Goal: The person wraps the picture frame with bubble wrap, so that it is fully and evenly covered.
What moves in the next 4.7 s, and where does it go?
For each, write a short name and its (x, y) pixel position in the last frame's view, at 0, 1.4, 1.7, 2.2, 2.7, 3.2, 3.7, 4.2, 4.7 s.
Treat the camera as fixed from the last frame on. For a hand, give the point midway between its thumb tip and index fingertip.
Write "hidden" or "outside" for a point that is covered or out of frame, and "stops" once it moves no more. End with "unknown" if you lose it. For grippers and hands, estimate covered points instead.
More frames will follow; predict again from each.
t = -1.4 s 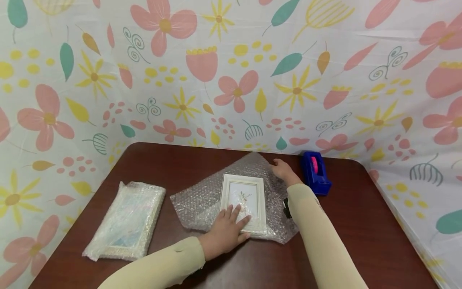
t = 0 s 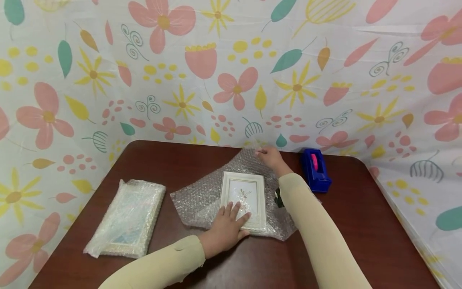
right hand: (263, 152) (263, 170) (263, 175) (268, 167) (267, 183) (264, 195) (264, 199) stops

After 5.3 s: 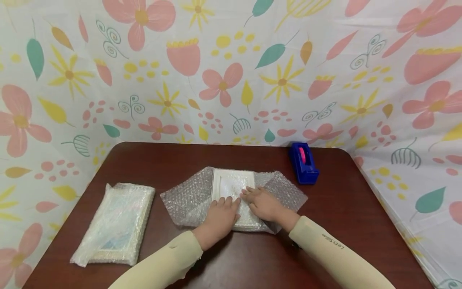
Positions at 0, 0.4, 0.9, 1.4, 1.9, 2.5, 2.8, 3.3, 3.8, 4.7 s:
clear bubble wrap sheet: (233, 200) (233, 200) (234, 199) (234, 199) (233, 200) (234, 199) (235, 199) (228, 198) (223, 198) (234, 198)
right hand: (253, 198) (254, 199) (253, 199) (250, 194) (285, 198) (304, 205) (298, 193) (280, 180) (262, 180) (270, 225)

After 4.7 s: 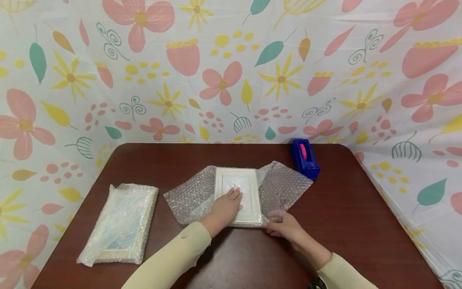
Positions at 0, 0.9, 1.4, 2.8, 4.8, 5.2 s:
clear bubble wrap sheet: (237, 196) (233, 195) (227, 196) (223, 196) stops
left hand: (249, 200) (249, 201) (249, 200) (249, 200) (239, 212) (237, 212)
right hand: (273, 221) (267, 215) (262, 201) (247, 188) (244, 191) (244, 193)

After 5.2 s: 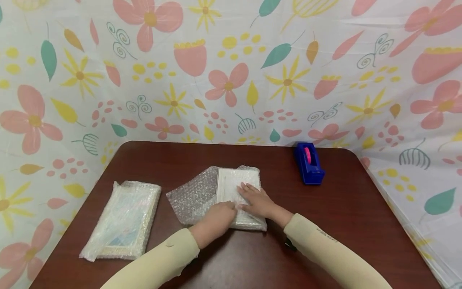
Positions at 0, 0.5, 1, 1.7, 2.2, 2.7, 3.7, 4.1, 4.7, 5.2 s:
clear bubble wrap sheet: (224, 197) (224, 197) (224, 198) (224, 198) (224, 198) (224, 198) (233, 197) (239, 197) stops
left hand: (239, 214) (238, 209) (239, 212) (240, 209) (224, 210) (206, 229) (213, 204) (230, 199) (230, 187) (237, 186)

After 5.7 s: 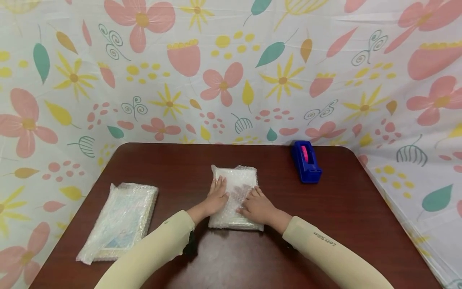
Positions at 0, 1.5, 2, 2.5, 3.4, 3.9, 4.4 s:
left hand: (235, 185) (242, 193) (243, 194) unknown
right hand: (248, 209) (247, 186) (250, 190) (248, 204) (248, 203) (248, 203) (249, 199)

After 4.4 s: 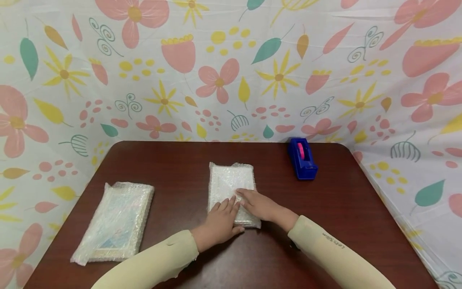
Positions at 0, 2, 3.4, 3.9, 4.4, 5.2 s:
right hand: (246, 196) (318, 160) unknown

